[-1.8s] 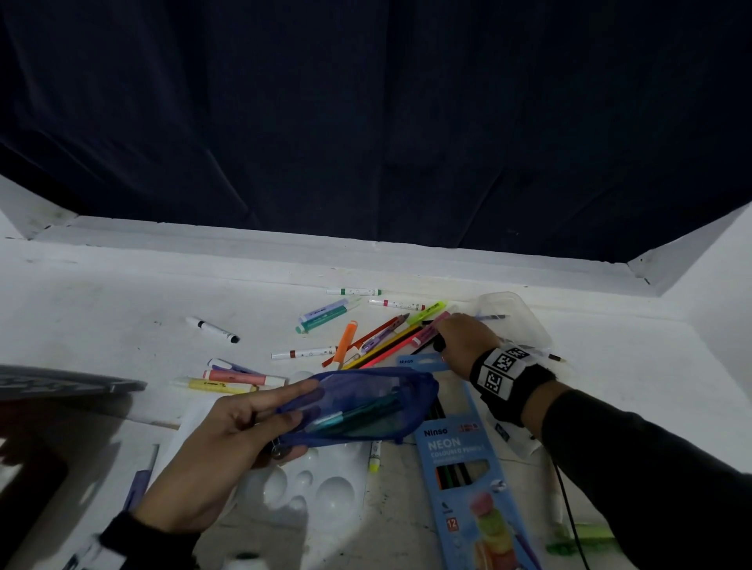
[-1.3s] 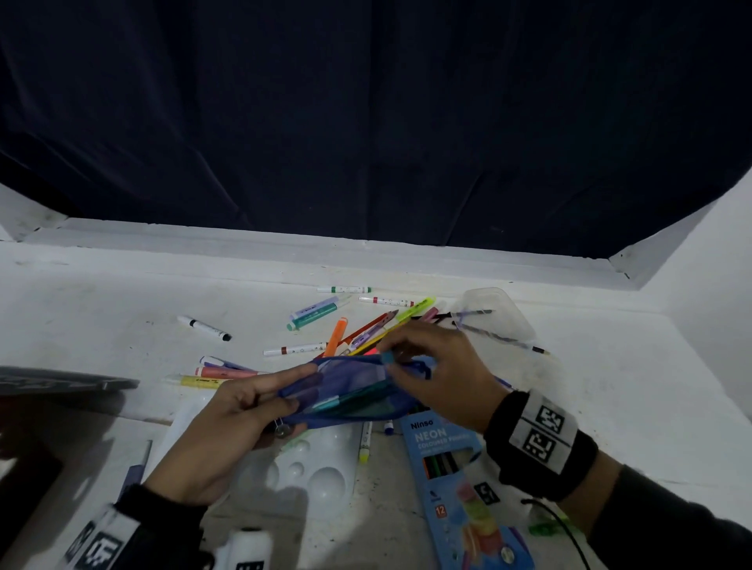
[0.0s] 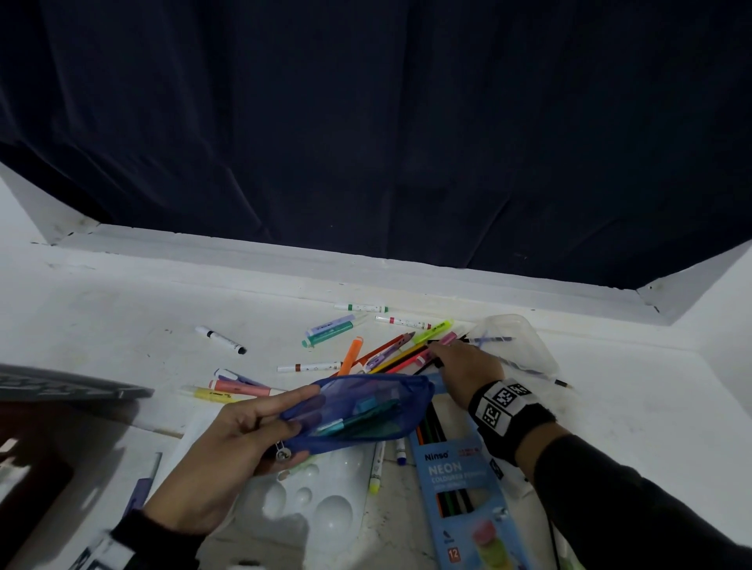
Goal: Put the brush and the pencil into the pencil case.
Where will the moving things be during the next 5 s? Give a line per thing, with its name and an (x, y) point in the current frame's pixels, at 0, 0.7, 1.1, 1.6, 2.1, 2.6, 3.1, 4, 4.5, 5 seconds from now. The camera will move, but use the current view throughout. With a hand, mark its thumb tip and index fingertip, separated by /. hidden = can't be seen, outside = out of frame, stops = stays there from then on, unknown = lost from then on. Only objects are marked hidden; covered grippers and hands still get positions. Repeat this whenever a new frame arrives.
blue mesh pencil case: (356, 413) (332, 427) (293, 454) (269, 474) (292, 471) outside outside outside (199, 545) (271, 524)
teal pen: (370, 408) (353, 420) (309, 444) (285, 462) hidden hidden hidden hidden hidden hidden
small black item: (437, 357) (364, 435) (309, 461) (285, 480) (306, 477) hidden hidden hidden hidden hidden
purple and white pen: (383, 355) (383, 355) (383, 355) (383, 355) (350, 341) outside outside outside outside (261, 560)
pale green and white pen: hidden hidden hidden hidden hidden (317, 463) (317, 463) (317, 463) (299, 442) (346, 397)
left hand: (301, 425)/(322, 392) (282, 439)/(304, 404) (239, 490)/(248, 437) (184, 538)/(230, 456) (241, 494)/(248, 454) outside/(289, 527) outside outside/(168, 565) outside/(146, 521) (176, 544)/(221, 497)
right hand: (447, 368)/(431, 348) (365, 401)/(354, 396) (398, 365)/(384, 353) (395, 367)/(376, 347) (389, 365)/(353, 337) (312, 568)/(299, 569) outside/(347, 562) (341, 453)/(328, 441) (323, 450)/(315, 426) (355, 400)/(345, 399)

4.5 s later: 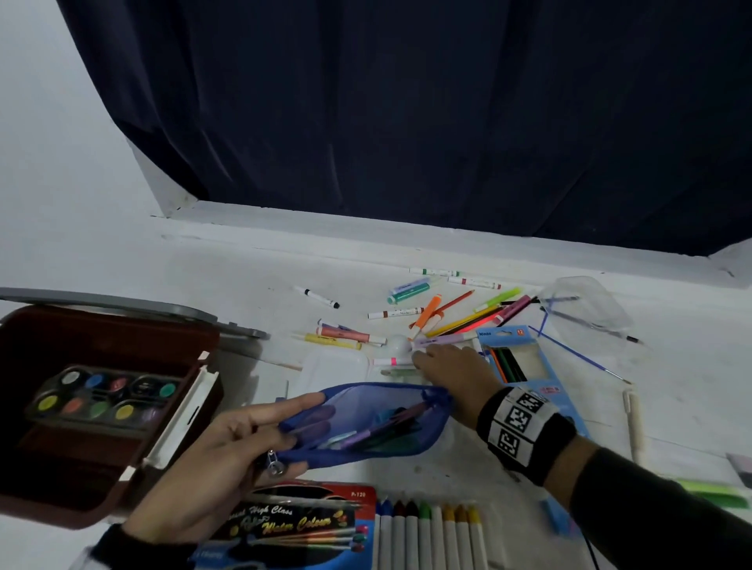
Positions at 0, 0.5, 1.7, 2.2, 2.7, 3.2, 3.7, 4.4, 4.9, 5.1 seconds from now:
blue mesh pencil case: (364, 423) (403, 415) (433, 431) (462, 417) (464, 425) (437, 428) (418, 438) (367, 403) (165, 369) (135, 359)
purple and white pen: (370, 433) (417, 426) (456, 451) hidden hidden hidden hidden hidden hidden hidden
pale green and white pen: (405, 373) (480, 314) hidden hidden hidden hidden hidden hidden hidden hidden
left hand: (295, 436)/(327, 402) (343, 425)/(376, 391) (411, 469)/(416, 410) (429, 429)/(443, 411) (445, 447)/(450, 435) (411, 433)/(420, 428) (359, 436)/(370, 430) (291, 417)/(295, 371) outside outside
right hand: (423, 381)/(414, 363) (480, 321)/(470, 321) (463, 441)/(458, 425) (425, 422)/(444, 426) (441, 431)/(444, 434) (489, 395)/(503, 419) (533, 404)/(542, 422) (426, 398)/(412, 394) (140, 373)/(150, 378) (99, 352)/(105, 353)

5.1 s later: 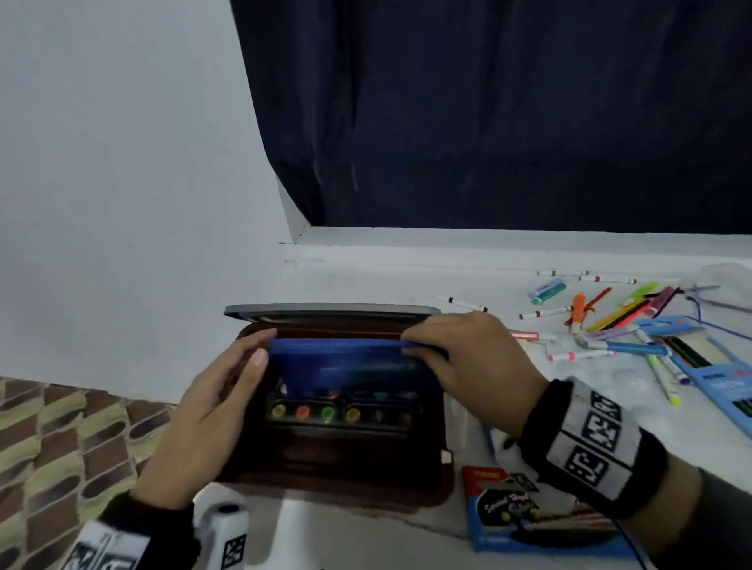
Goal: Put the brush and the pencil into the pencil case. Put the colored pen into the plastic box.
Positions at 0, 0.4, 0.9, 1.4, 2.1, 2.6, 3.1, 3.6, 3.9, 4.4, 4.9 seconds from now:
blue mesh pencil case: (353, 367) (341, 387) (339, 394) (331, 396) stops
clear plastic box: (719, 290) (719, 290) (719, 290) (719, 290) (719, 290) (719, 290) (726, 289) (707, 277) (686, 317) (672, 408) (710, 421)
white plastic lid: (515, 371) (515, 371) (515, 371) (515, 371) (515, 371) (515, 371) (515, 371) (515, 371) (513, 367) (521, 383) (586, 386)
left hand: (261, 356)/(285, 332) (279, 384)/(298, 371) (284, 387)/(301, 368) (396, 385)/(402, 387) (687, 408)/(672, 389) (655, 388)/(611, 372) (648, 356)/(616, 359) (612, 376)/(607, 367) (587, 413)/(538, 378) (571, 415)/(533, 390) (587, 350)/(604, 360)
right hand: (411, 347)/(400, 350) (398, 399)/(384, 396) (361, 409)/(363, 400) (483, 396)/(470, 384) outside outside (740, 309)/(750, 285) (737, 283)/(742, 277) (747, 295)/(725, 304) (733, 378)/(707, 388) outside/(722, 401)

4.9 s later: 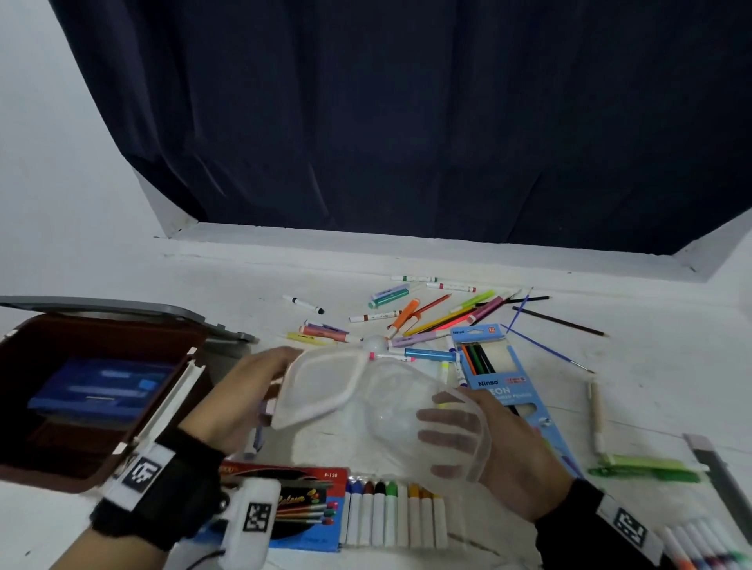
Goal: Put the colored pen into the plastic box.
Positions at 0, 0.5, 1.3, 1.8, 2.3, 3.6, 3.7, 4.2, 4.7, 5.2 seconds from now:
clear plastic box: (423, 421) (417, 428) (432, 430) (410, 418) (394, 422) (398, 428) stops
white plastic lid: (320, 384) (355, 424) (406, 444) (400, 433) (396, 441) stops
peach highlighter: (596, 416) (596, 416) (596, 416) (596, 416) (596, 416) (599, 397) (600, 397) (577, 383) (439, 396) (327, 410)
lime green highlighter: (649, 463) (649, 463) (649, 463) (649, 463) (649, 463) (645, 463) (638, 460) (643, 413) (576, 388) (485, 400)
white paint palette: (387, 397) (387, 397) (395, 373) (390, 355) stops
left hand: (300, 350)/(323, 360) (321, 372)/(349, 392) (377, 409)/(391, 412) (365, 373)/(377, 400) (354, 404)/(379, 394) (619, 429)/(612, 431) (614, 429)/(609, 430) (571, 381)/(587, 375) (418, 372)/(433, 380) (329, 392)/(355, 386)
right hand: (463, 392)/(434, 402) (460, 380)/(442, 409) (480, 408)/(473, 411) (462, 403)/(450, 407) (443, 417)/(438, 398) (697, 457)/(664, 446) (692, 457)/(662, 448) (700, 430)/(673, 426) (582, 421)/(569, 398) (484, 381)/(470, 385)

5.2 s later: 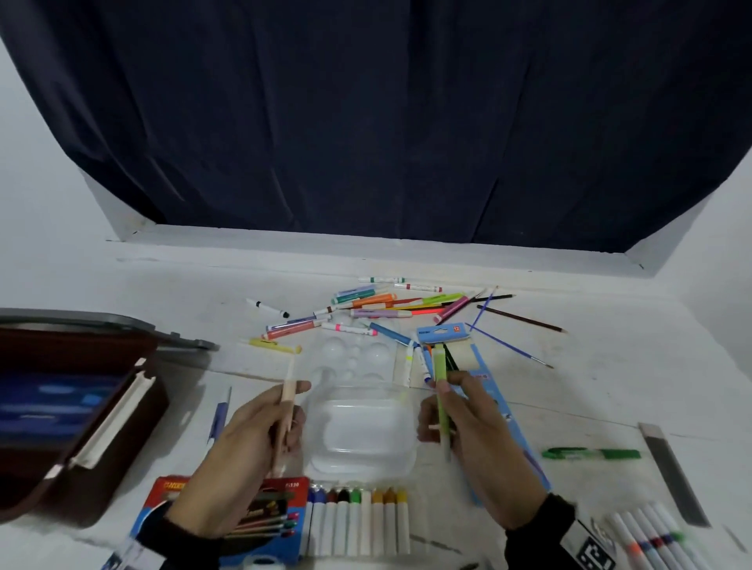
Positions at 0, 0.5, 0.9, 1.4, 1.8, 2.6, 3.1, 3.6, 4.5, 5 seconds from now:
peach highlighter: (286, 417) (316, 419) (350, 442) (360, 450) (363, 452) (354, 448) stops
lime green highlighter: (442, 400) (410, 394) (376, 422) (366, 438) (368, 440) (357, 436) stops
yellow highlighter: (273, 346) (273, 346) (273, 346) (273, 346) (273, 346) (287, 341) (297, 339) (271, 350) (336, 396) (361, 423)
blue highlighter: (389, 333) (389, 333) (389, 333) (389, 333) (389, 333) (388, 333) (388, 324) (386, 366) (383, 407) (380, 397)
left hand: (286, 400)/(314, 392) (321, 429)/(326, 411) (343, 434)/(355, 430) (350, 442)/(349, 432) (351, 442)/(351, 427) (290, 337)/(295, 341) (293, 338)/(294, 332) (267, 321)/(261, 311) (321, 390)/(329, 381) (343, 418)/(352, 407)
right hand: (441, 381)/(427, 385) (418, 389)/(419, 357) (389, 413)/(380, 405) (381, 432)/(368, 426) (387, 430)/(370, 426) (406, 338)/(392, 328) (402, 326)/(394, 315) (413, 351)/(400, 351) (398, 390)/(388, 389) (398, 381)/(387, 383)

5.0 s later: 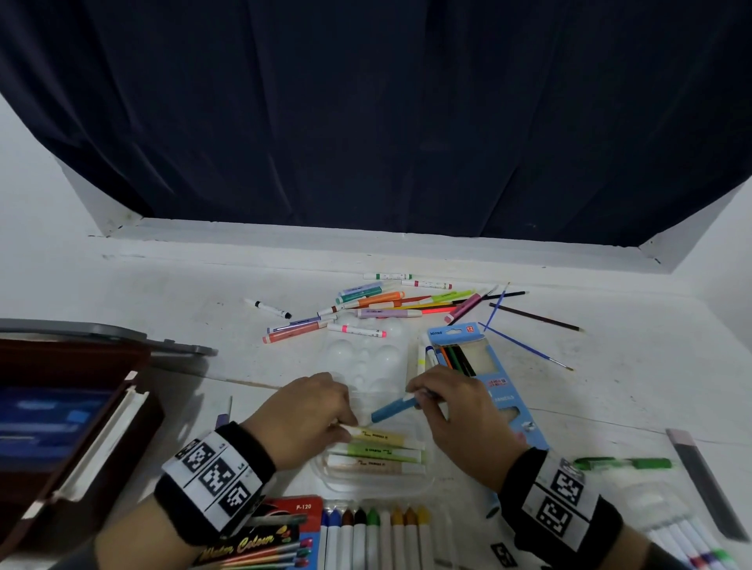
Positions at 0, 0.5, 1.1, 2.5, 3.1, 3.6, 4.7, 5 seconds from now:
blue highlighter: (397, 408) (380, 423) (376, 427) (365, 430) stops
coral pink highlighter: (295, 331) (295, 331) (295, 331) (305, 325) (308, 297) (299, 364) (271, 450) (285, 426)
lilac highlighter: (388, 313) (388, 313) (388, 313) (385, 310) (395, 301) (435, 369) (394, 440) (374, 451)
left hand: (358, 432)/(366, 419) (357, 439)/(356, 423) (347, 425)/(349, 422) (295, 323)/(289, 323) (305, 312)/(300, 310) (282, 378)/(282, 358) (277, 424)/(283, 407) (291, 402)/(284, 369)
right hand: (418, 392)/(406, 394) (405, 409)/(389, 407) (402, 424)/(392, 412) (405, 310)/(396, 311) (412, 315)/(413, 311) (419, 406)/(426, 344) (400, 435)/(391, 433) (391, 454)/(374, 447)

